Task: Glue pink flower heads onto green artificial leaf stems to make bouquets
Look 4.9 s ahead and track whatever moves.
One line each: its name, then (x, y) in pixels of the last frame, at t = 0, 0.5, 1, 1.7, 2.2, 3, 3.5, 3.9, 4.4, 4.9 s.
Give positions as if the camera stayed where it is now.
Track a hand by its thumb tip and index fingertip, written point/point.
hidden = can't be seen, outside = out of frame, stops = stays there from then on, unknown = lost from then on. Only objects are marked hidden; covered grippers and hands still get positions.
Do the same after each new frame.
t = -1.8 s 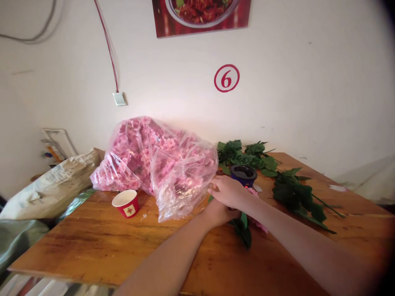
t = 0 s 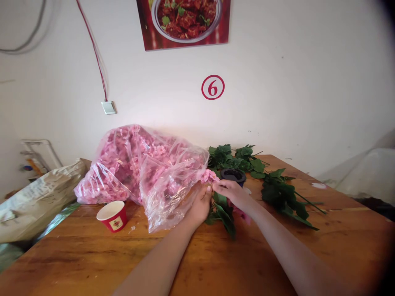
green leafy stem with pink flowers: (226, 212) (229, 215) (229, 217) (228, 222) (228, 220) (227, 224) (226, 222) (228, 218) (231, 214) (231, 214)
pink flower head cluster: (209, 177) (217, 183) (219, 185) (212, 193) (213, 198) (208, 200) (207, 198) (215, 193) (238, 166) (229, 167)
left hand: (214, 188)/(219, 195) (220, 196)/(221, 204) (224, 201)/(224, 206) (220, 201)/(223, 205) (222, 203)/(225, 202) (218, 207)/(219, 209) (217, 206)/(219, 206) (222, 203)/(221, 204) (228, 215)/(221, 206) (225, 210)/(220, 207)
right hand: (215, 186)/(213, 189) (213, 191)/(214, 188) (215, 189)/(215, 181) (213, 196)/(212, 193) (215, 196)/(216, 199) (216, 199)/(215, 207) (216, 201)/(206, 203) (222, 193)/(219, 197) (236, 167)/(238, 169) (229, 167)/(227, 169)

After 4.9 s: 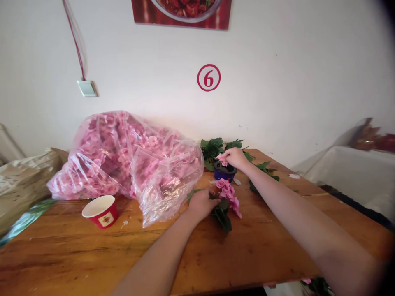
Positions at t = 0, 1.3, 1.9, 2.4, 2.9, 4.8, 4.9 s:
green leafy stem with pink flowers: (224, 203) (224, 206) (225, 207) (224, 207) (224, 207) (224, 210) (223, 212)
pink flower head cluster: (223, 160) (228, 174) (224, 180) (224, 180) (222, 181) (218, 182) (218, 183)
right hand: (223, 160)/(221, 162) (230, 175)/(232, 172) (224, 180)/(227, 180) (225, 181)/(227, 180) (223, 182)/(226, 181) (222, 193)/(223, 197) (222, 194)/(223, 198)

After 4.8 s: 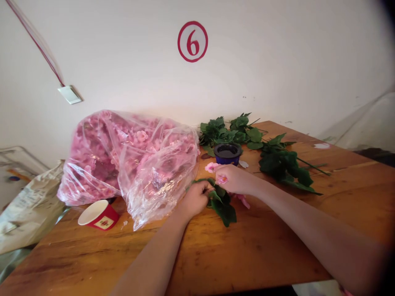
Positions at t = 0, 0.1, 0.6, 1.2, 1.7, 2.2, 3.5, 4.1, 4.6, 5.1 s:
green leafy stem with pink flowers: (224, 202) (223, 204) (223, 204) (222, 199) (221, 200) (223, 198) (221, 194) stops
left hand: (212, 190)/(211, 196) (212, 191)/(211, 196) (211, 192)/(212, 197) (214, 188)/(214, 182) (208, 189)/(216, 188) (212, 194)/(210, 176) (212, 182)/(211, 181) (214, 189)/(208, 186) (211, 185)/(211, 187) (210, 182)/(210, 183)
right hand: (221, 183)/(222, 188) (221, 184)/(221, 189) (220, 184)/(216, 188) (226, 191)/(212, 176) (221, 181)/(223, 185) (220, 184)/(217, 161) (223, 171)/(216, 163) (220, 173)/(214, 168) (221, 169)/(218, 168) (223, 168)/(225, 172)

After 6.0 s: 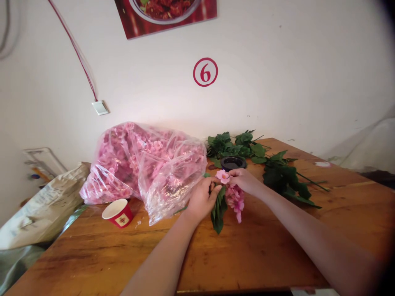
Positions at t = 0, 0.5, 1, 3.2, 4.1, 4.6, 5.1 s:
green leafy stem with pink flowers: (223, 201) (224, 201) (223, 201) (223, 209) (223, 208) (222, 212) (222, 216)
left hand: (219, 187)/(219, 185) (219, 187)/(221, 184) (217, 183)/(218, 188) (219, 189)/(223, 187) (218, 191)/(221, 193) unknown
right hand: (227, 181)/(228, 184) (227, 175)/(223, 176) (229, 176)/(229, 181) (225, 178)/(230, 183) (225, 173)/(223, 179) (217, 201)/(213, 193) (213, 201)/(206, 176)

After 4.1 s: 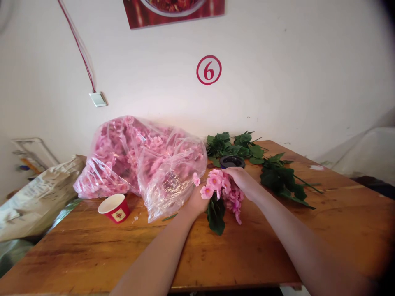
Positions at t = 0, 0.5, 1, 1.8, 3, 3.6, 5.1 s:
green leafy stem with pink flowers: (222, 206) (221, 210) (221, 213) (219, 215) (220, 208) (218, 215) (221, 214)
pink flower head cluster: (212, 183) (213, 186) (216, 186) (210, 186) (208, 185) (207, 190) (208, 190)
right hand: (225, 172)/(222, 177) (217, 198)/(213, 191) (214, 198)/(207, 174) (206, 194)/(205, 177) (214, 182)/(208, 179) (215, 186)/(211, 194) (214, 192)/(210, 197)

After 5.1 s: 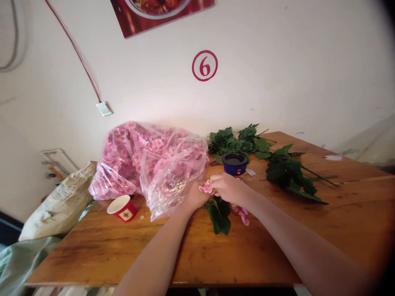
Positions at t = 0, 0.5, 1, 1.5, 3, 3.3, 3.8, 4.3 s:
green leafy stem with pink flowers: (222, 212) (225, 213) (227, 204) (230, 199) (228, 198) (226, 198) (224, 194) (220, 197)
pink flower head cluster: (207, 188) (208, 190) (219, 170) (232, 160) (233, 149) (224, 152) (228, 153) (233, 155)
left hand: (217, 191)/(209, 196) (218, 193)/(216, 196) (223, 189)/(219, 184) (220, 189)/(220, 188) (220, 197)/(223, 195) (217, 198)/(227, 191) (213, 194)/(220, 187) (217, 190)/(219, 191)
right hand: (214, 191)/(209, 196) (214, 188)/(205, 192) (225, 170)/(224, 173) (234, 164)/(234, 160) (237, 149)/(234, 151) (223, 155)/(225, 156) (229, 153)/(228, 155) (235, 155)/(233, 158)

